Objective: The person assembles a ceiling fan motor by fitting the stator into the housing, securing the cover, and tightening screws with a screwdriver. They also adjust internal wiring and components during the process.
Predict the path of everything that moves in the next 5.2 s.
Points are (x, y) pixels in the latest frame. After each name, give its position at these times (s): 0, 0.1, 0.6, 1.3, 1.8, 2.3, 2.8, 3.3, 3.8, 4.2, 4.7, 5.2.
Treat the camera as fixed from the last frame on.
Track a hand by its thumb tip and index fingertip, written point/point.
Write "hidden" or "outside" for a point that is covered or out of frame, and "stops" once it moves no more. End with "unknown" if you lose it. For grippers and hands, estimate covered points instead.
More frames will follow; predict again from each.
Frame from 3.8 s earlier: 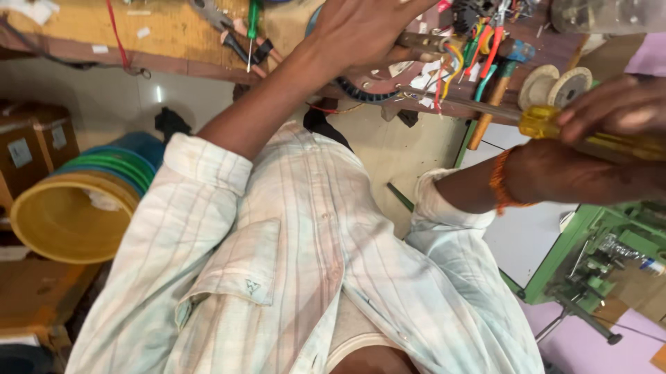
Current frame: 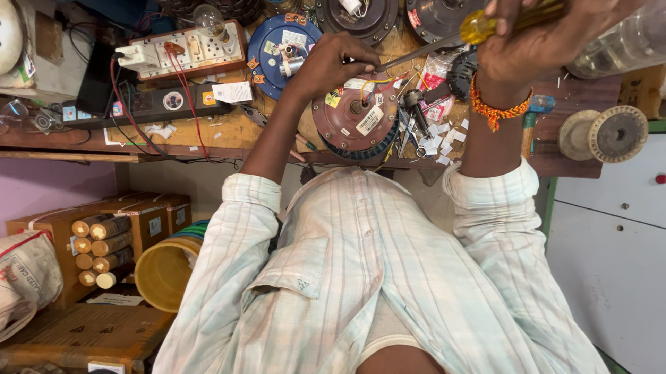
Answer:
long yellow-handled screwdriver: (465, 34) (455, 34) (427, 35) (441, 27) outside (450, 23) (424, 16) (559, 60) (611, 102) (560, 124) (516, 158) (478, 180)
maroon ceiling fan motor: (357, 117) (357, 116) (357, 109) (357, 102) (359, 101) (360, 101) (360, 105) (365, 112) (373, 113) stops
left hand: (371, 71)/(377, 60) (371, 71)/(378, 61) (367, 119)/(372, 84) (384, 126)/(376, 103) (389, 124)/(379, 102) (386, 117)/(378, 96) (382, 113)/(377, 95) (378, 115)/(397, 58) (405, 109)/(415, 55) (398, 109)/(374, 63) (387, 163)/(387, 146) (390, 160)/(390, 148)
right hand: (585, 1)/outside outside (542, 12)/outside outside outside (583, 2)/outside outside outside outside outside outside/(611, 167) (654, 254)/(593, 209)

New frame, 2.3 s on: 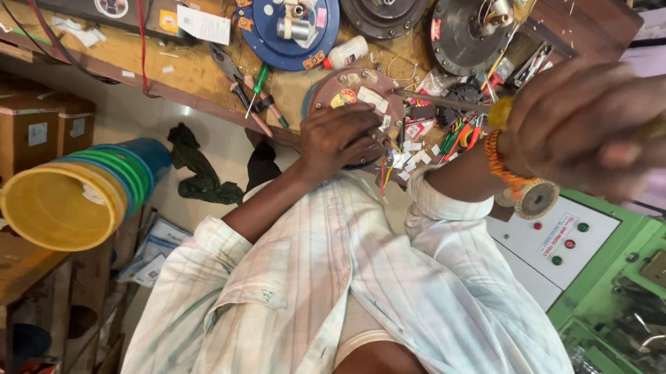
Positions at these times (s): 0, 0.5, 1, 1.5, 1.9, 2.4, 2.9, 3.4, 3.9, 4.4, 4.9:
long yellow-handled screwdriver: (487, 110) (486, 126) (543, 166) (543, 181) (508, 198) (470, 223) (444, 253) (425, 259) (426, 255) (394, 302) (415, 266)
maroon ceiling fan motor: (354, 114) (353, 118) (351, 121) (359, 125) (357, 129) (358, 127) (358, 129) (360, 127) (363, 125) (361, 133) (360, 142)
left hand: (373, 140)/(375, 118) (370, 134)/(374, 116) (363, 129)/(404, 82) (391, 134)/(423, 88) (386, 132)/(383, 80) (355, 178)/(363, 166) (358, 176)/(364, 167) (356, 176)/(363, 168) (365, 177)/(368, 162) unknown
right hand: (609, 172)/(591, 151) (562, 158)/(619, 159) outside/(641, 193) (632, 222)/(603, 216) (618, 261)/(581, 235) (576, 295)/(535, 260) (549, 362)/(529, 324) (521, 366)/(508, 317) outside/(502, 312) outside outside/(489, 355)

